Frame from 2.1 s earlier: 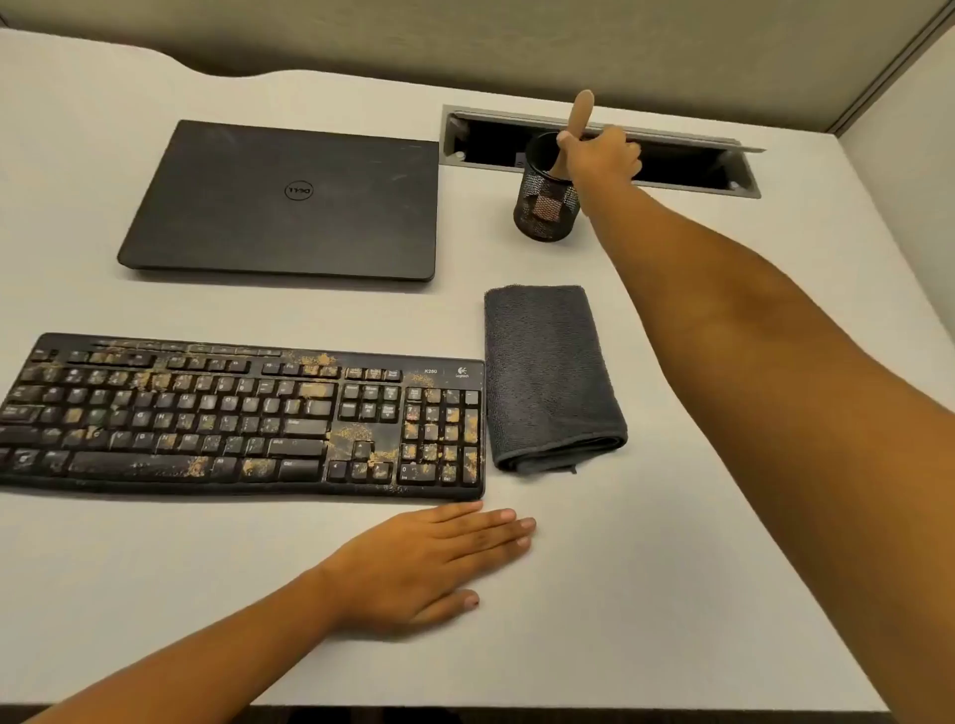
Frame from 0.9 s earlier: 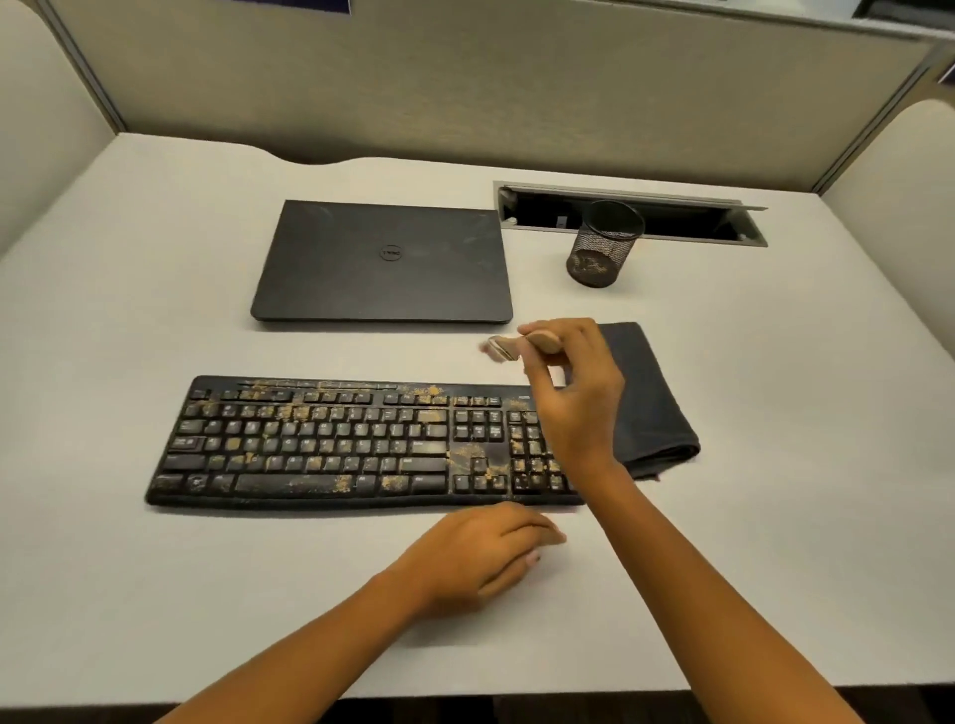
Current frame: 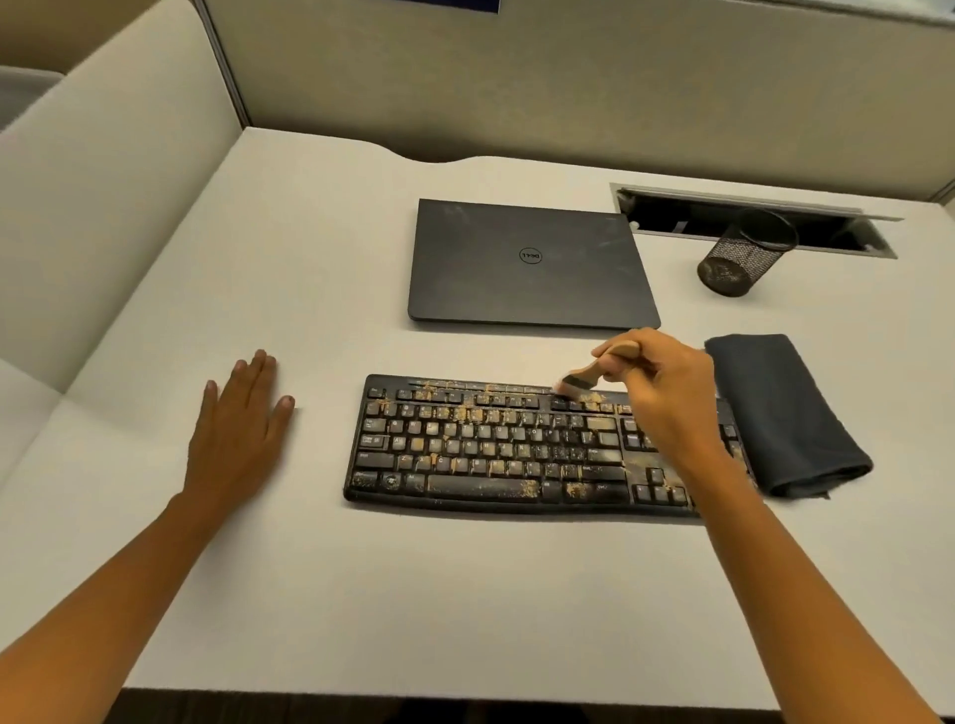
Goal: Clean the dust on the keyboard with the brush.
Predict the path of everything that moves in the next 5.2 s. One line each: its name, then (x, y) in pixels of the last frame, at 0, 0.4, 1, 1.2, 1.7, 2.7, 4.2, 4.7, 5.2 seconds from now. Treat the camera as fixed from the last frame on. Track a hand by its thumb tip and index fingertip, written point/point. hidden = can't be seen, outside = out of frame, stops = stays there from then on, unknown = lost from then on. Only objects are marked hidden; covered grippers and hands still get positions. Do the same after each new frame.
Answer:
small wooden-handled paintbrush: (595, 369) (510, 366) (543, 356) (497, 358) (471, 337) (360, 343) (401, 333) (413, 342) (448, 339)
right hand: (612, 355)/(603, 354) (525, 350)/(512, 347) (554, 344)/(547, 339) (504, 345)/(494, 338) (482, 321)/(476, 322) (376, 330)/(362, 328) (408, 303)/(404, 306) (423, 318)/(419, 315) (455, 317)/(450, 321)

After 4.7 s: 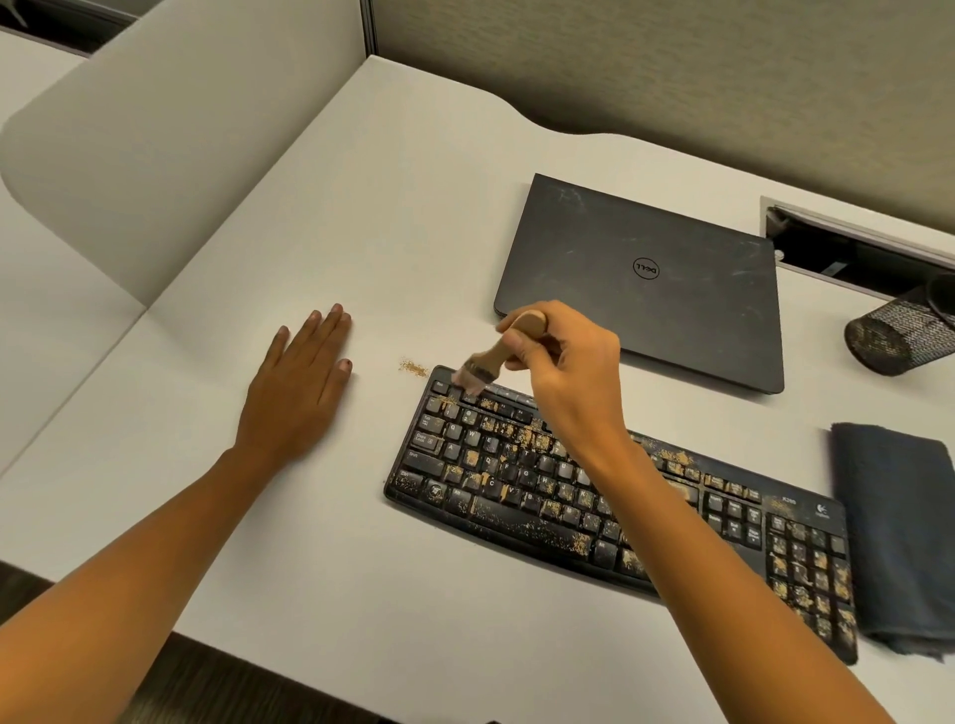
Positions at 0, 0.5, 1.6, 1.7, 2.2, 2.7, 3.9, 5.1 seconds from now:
small wooden-handled paintbrush: (497, 354) (536, 360) (525, 349) (563, 359) (573, 375) (565, 385) (680, 419) (772, 439)
right hand: (515, 330)/(511, 324) (551, 337)/(544, 340) (535, 317)/(526, 322) (578, 328)/(570, 337) (590, 349)/(575, 353) (603, 370)/(583, 368) (718, 405)/(697, 405) (812, 421)/(795, 419)

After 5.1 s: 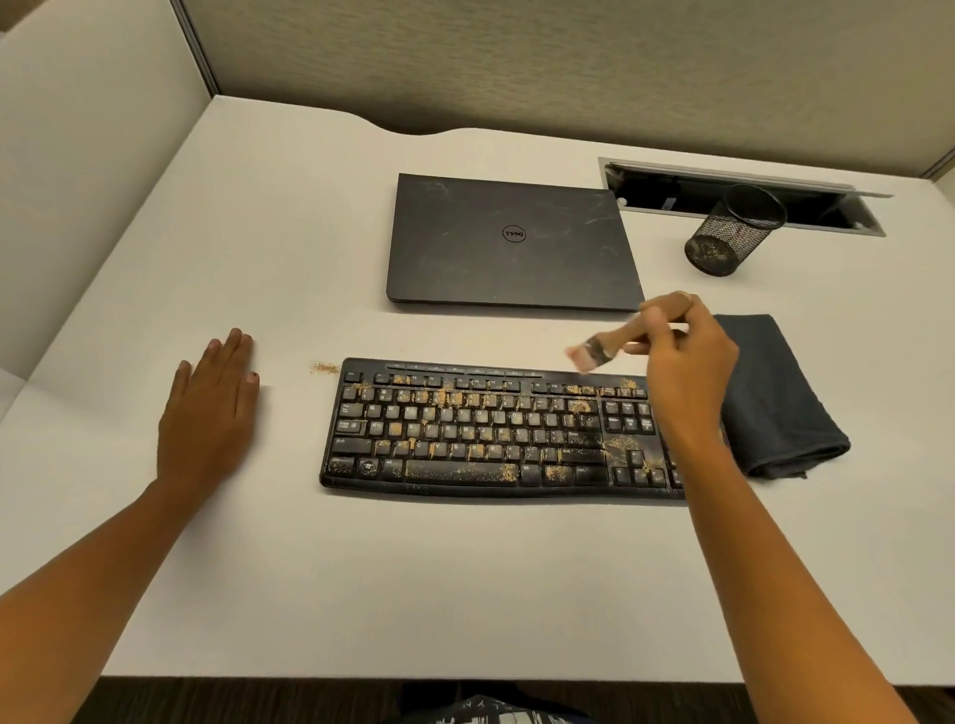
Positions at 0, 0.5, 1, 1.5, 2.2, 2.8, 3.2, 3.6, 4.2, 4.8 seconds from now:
small wooden-handled paintbrush: (625, 334) (693, 357) (634, 353) (685, 340) (695, 368) (685, 355) (669, 345) (662, 338) (506, 339) (365, 340)
right hand: (647, 311)/(636, 314) (725, 328)/(712, 339) (670, 331)/(659, 333) (720, 310)/(708, 318) (711, 337)/(698, 341) (706, 328)/(696, 325) (694, 316)/(685, 315) (680, 313)/(671, 309) (517, 325)/(510, 316) (381, 322)/(368, 316)

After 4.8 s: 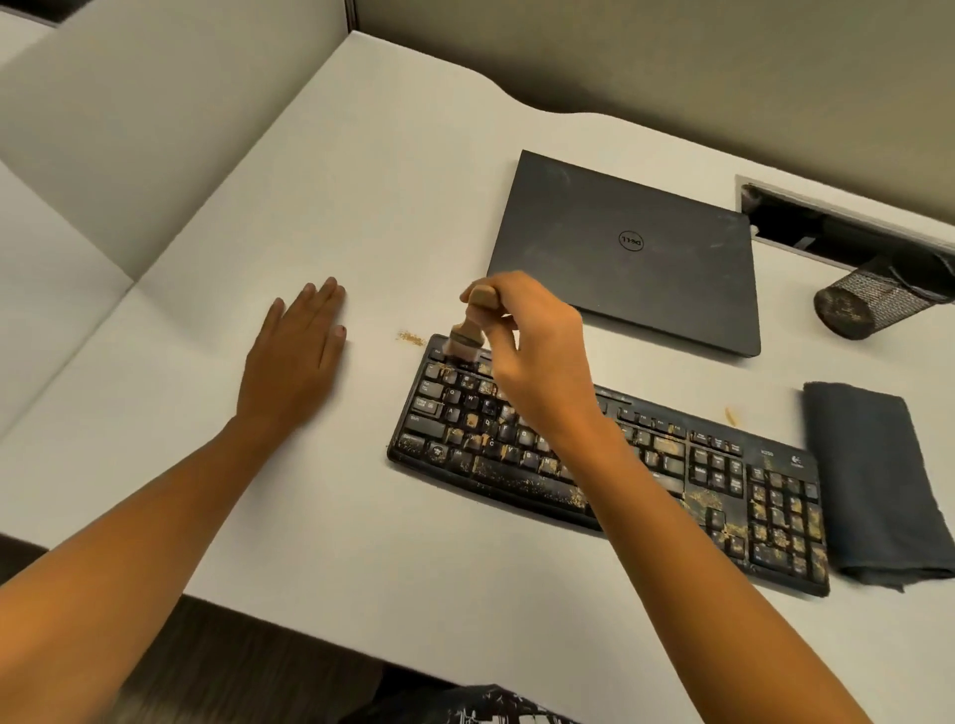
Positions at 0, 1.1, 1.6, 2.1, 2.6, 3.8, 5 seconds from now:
small wooden-handled paintbrush: (472, 327) (474, 331) (462, 332) (453, 333) (457, 337) (426, 339) (412, 391)
right hand: (493, 311)/(482, 303) (489, 307)/(483, 300) (455, 308)/(459, 305) (461, 296)/(461, 321) (473, 288)/(462, 315) (421, 325)/(427, 372) (403, 384)/(414, 408)

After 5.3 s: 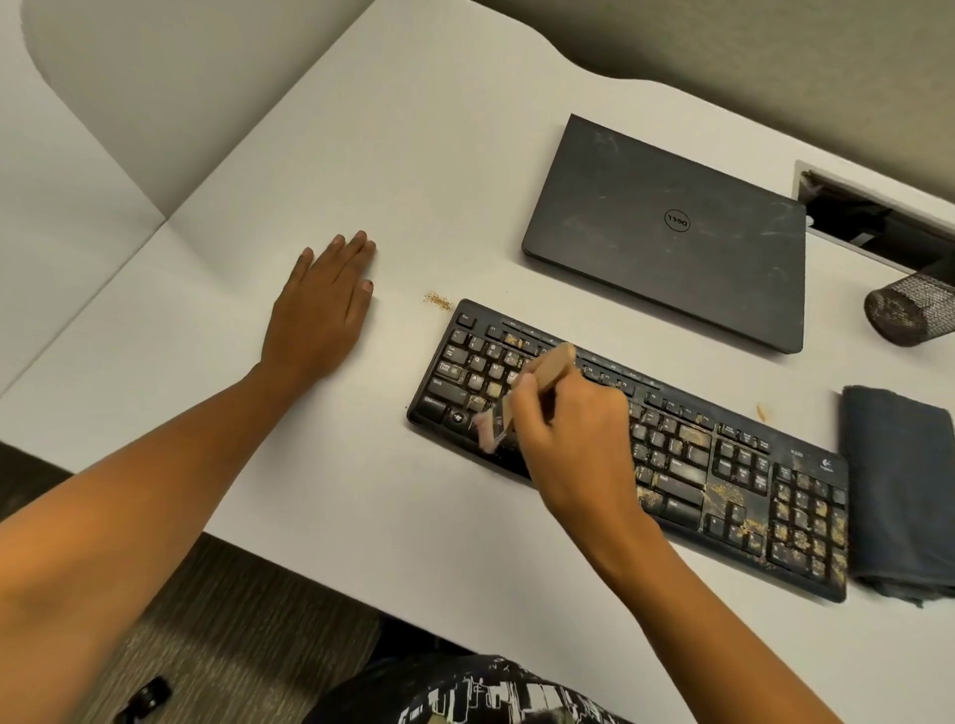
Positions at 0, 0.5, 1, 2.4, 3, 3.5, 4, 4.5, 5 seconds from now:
small wooden-handled paintbrush: (518, 400) (567, 431) (598, 465) (558, 377) (531, 297) (564, 292) (520, 273) (504, 276) (484, 268)
right hand: (525, 370)/(513, 413) (573, 401)/(553, 421) (608, 444)/(590, 468) (562, 367)/(552, 378) (531, 277)/(532, 278) (574, 266)/(572, 279) (533, 253)/(527, 268) (518, 252)/(507, 275) (495, 252)/(480, 272)

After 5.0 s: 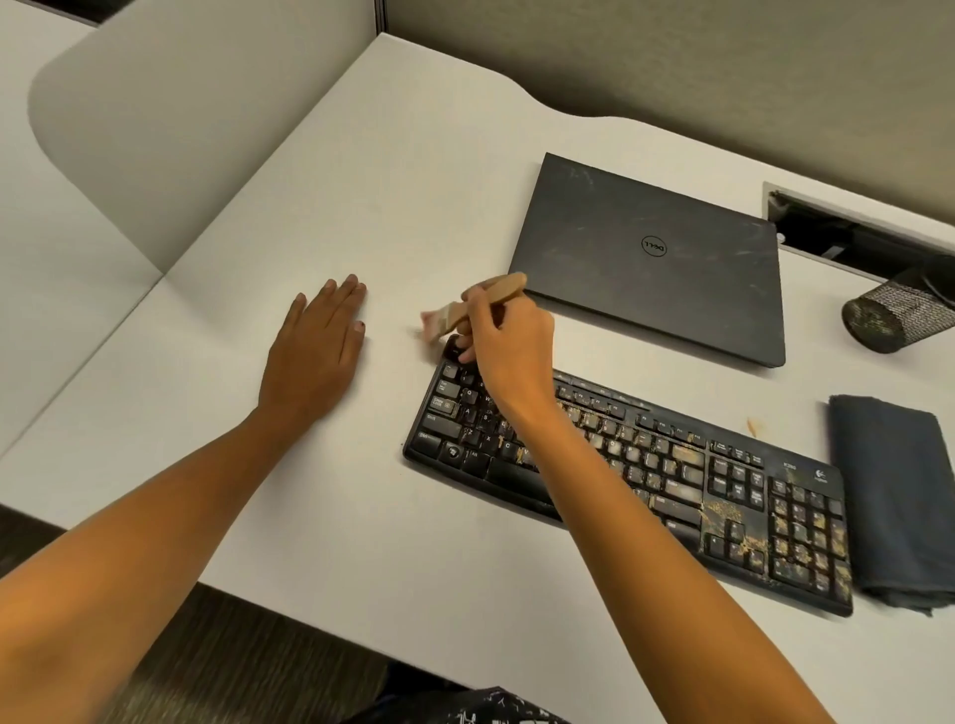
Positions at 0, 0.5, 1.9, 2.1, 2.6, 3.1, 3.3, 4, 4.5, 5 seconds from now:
small wooden-handled paintbrush: (470, 306) (468, 317) (490, 326) (472, 349) (475, 397) (455, 378) (477, 353) (490, 392) (501, 421) (527, 393)
right hand: (479, 290)/(466, 310) (480, 307)/(470, 327) (499, 309)/(482, 340) (484, 321)/(471, 349) (492, 368)/(472, 392) (463, 352)/(459, 388) (475, 338)/(475, 365) (488, 363)/(486, 401) (500, 389)/(501, 420) (524, 371)/(517, 401)

